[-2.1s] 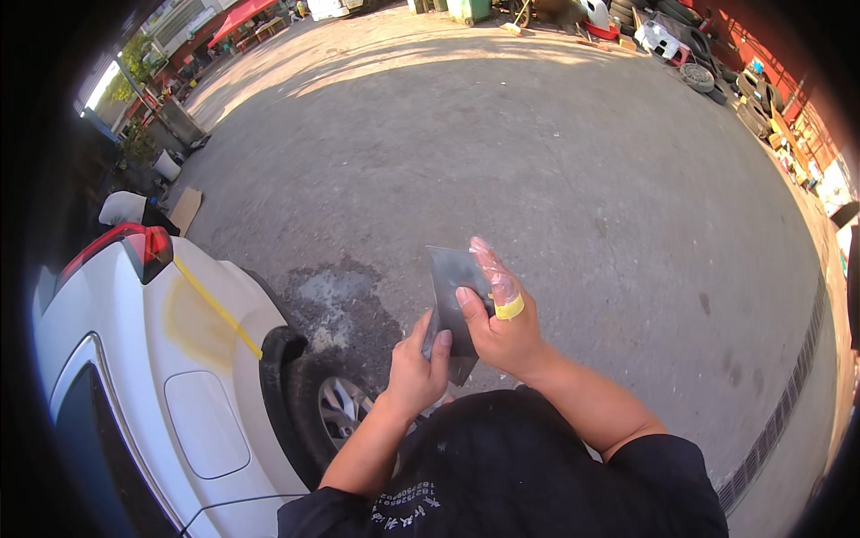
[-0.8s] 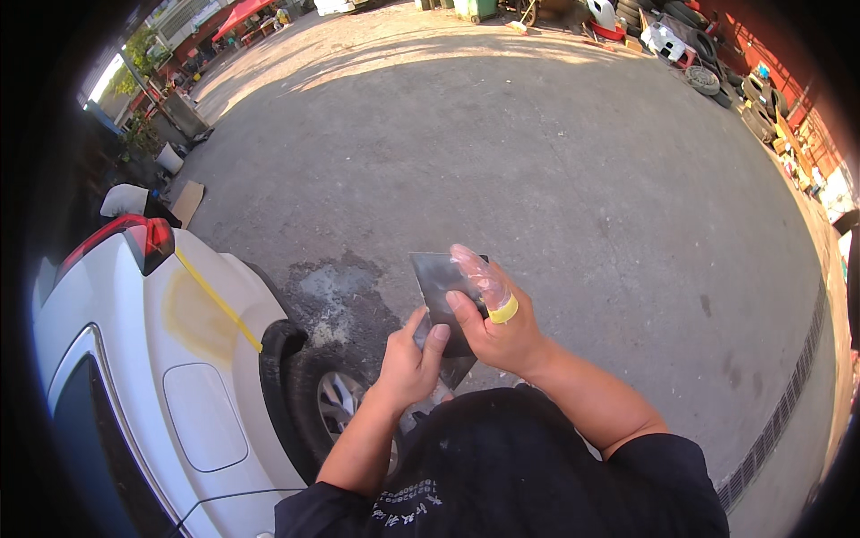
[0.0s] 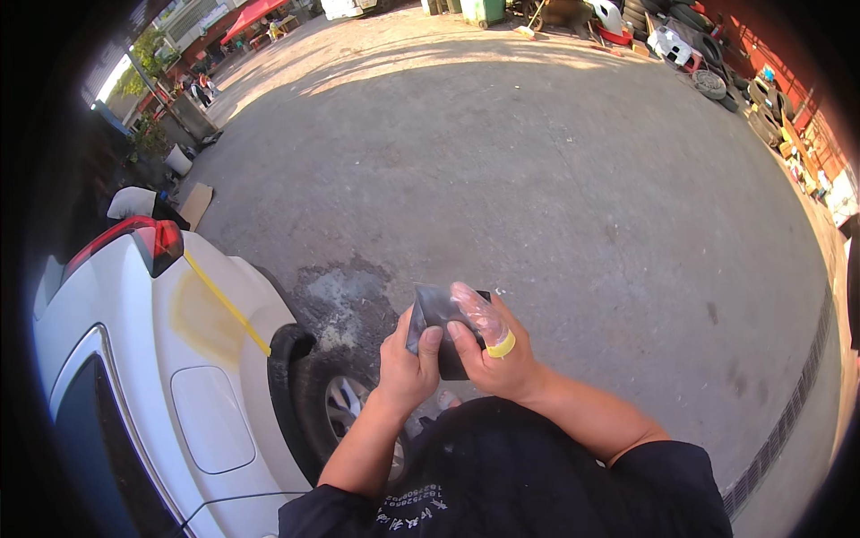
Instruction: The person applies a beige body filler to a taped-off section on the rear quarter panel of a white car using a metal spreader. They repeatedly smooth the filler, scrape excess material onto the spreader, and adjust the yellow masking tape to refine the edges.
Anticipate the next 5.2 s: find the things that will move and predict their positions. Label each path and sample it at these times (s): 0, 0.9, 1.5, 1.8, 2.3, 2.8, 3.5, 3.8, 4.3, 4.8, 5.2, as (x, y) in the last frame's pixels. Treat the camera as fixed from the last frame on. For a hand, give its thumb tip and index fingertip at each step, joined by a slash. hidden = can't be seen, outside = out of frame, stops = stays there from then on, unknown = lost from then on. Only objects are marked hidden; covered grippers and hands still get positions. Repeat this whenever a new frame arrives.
dark metal spreader: (453, 327) (459, 321) (488, 264) (429, 294) (477, 279) (501, 364) (510, 316) (503, 341) (508, 340) (509, 342) (502, 351)
shiny silver metal spreader: (418, 327) (429, 334) (428, 340) (431, 345) (436, 356) (417, 334) (423, 341) (447, 353) (444, 368) (432, 353) (440, 359)
left hand: (439, 328)/(431, 301) (443, 329)/(440, 308) (424, 332)/(425, 317) (415, 332)/(421, 310) (426, 343)/(442, 318) (415, 330)/(420, 309) (422, 301)/(432, 306) (470, 311)/(470, 314) (464, 330)/(463, 332) (441, 313)/(437, 324) (460, 316)/(461, 310)
right hand: (457, 326)/(459, 290) (466, 320)/(465, 286) (493, 259)/(503, 212) (462, 312)/(447, 282) (470, 264)/(478, 209) (491, 350)/(480, 299) (502, 308)/(508, 252) (492, 337)/(482, 278) (499, 338)/(490, 283) (505, 336)/(496, 283) (500, 340)/(484, 293)

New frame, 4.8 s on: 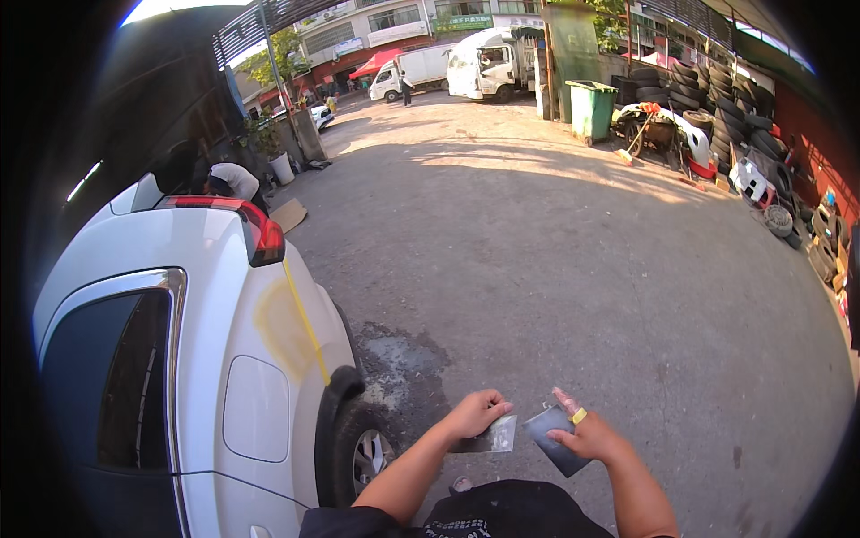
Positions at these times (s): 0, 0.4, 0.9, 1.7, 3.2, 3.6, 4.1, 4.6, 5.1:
dark metal spreader: (556, 441) (547, 447) (545, 440) (557, 429) (537, 419) (536, 418) (565, 421) (567, 417) (555, 440)
shiny silver metal spreader: (488, 434) (495, 440) (503, 446) (492, 440) (505, 408) (508, 402) (518, 409) (494, 429) (513, 435)
left hand: (508, 404)/(500, 412) (524, 410)/(525, 407) (532, 418)/(529, 420) (508, 406)/(506, 418) (502, 404)/(492, 393) (505, 401)/(494, 390) (512, 405)/(508, 395) (501, 390)/(504, 404) (541, 407)/(536, 410)
right hand: (554, 435)/(560, 392) (550, 438)/(547, 398) (547, 431)/(559, 391) (565, 417)/(575, 392) (545, 433)/(557, 398) (542, 437)/(548, 402) (580, 414)/(597, 376) (578, 417)/(589, 377) (559, 436)/(560, 394)

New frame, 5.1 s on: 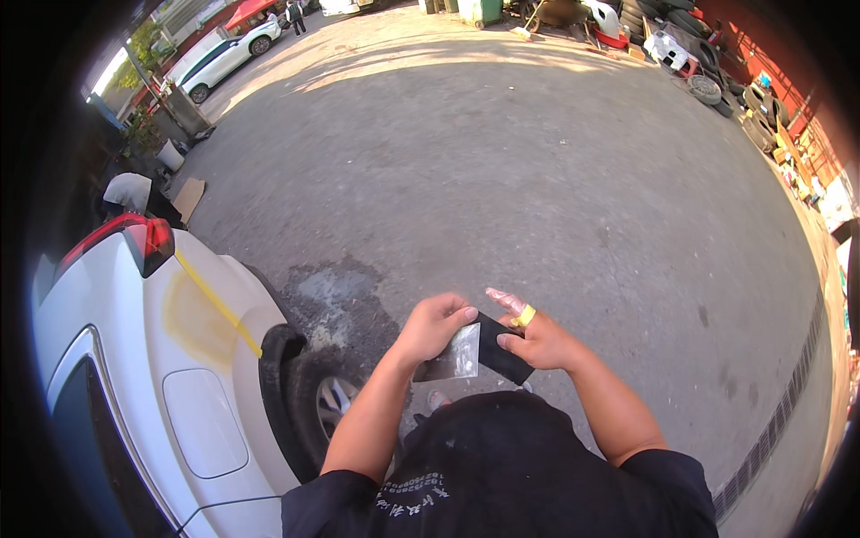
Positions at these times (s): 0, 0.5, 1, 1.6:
dark metal spreader: (501, 348) (511, 316) (491, 304) (491, 310)
shiny silver metal spreader: (451, 354) (425, 372) (463, 385) (430, 354)
left hand: (473, 313)/(469, 317) (441, 331)/(435, 344) (492, 352)/(487, 356) (447, 307)/(444, 312)
right hand: (504, 342)/(491, 292) (524, 309)/(523, 264) (507, 301)/(514, 256) (507, 309)/(516, 264)

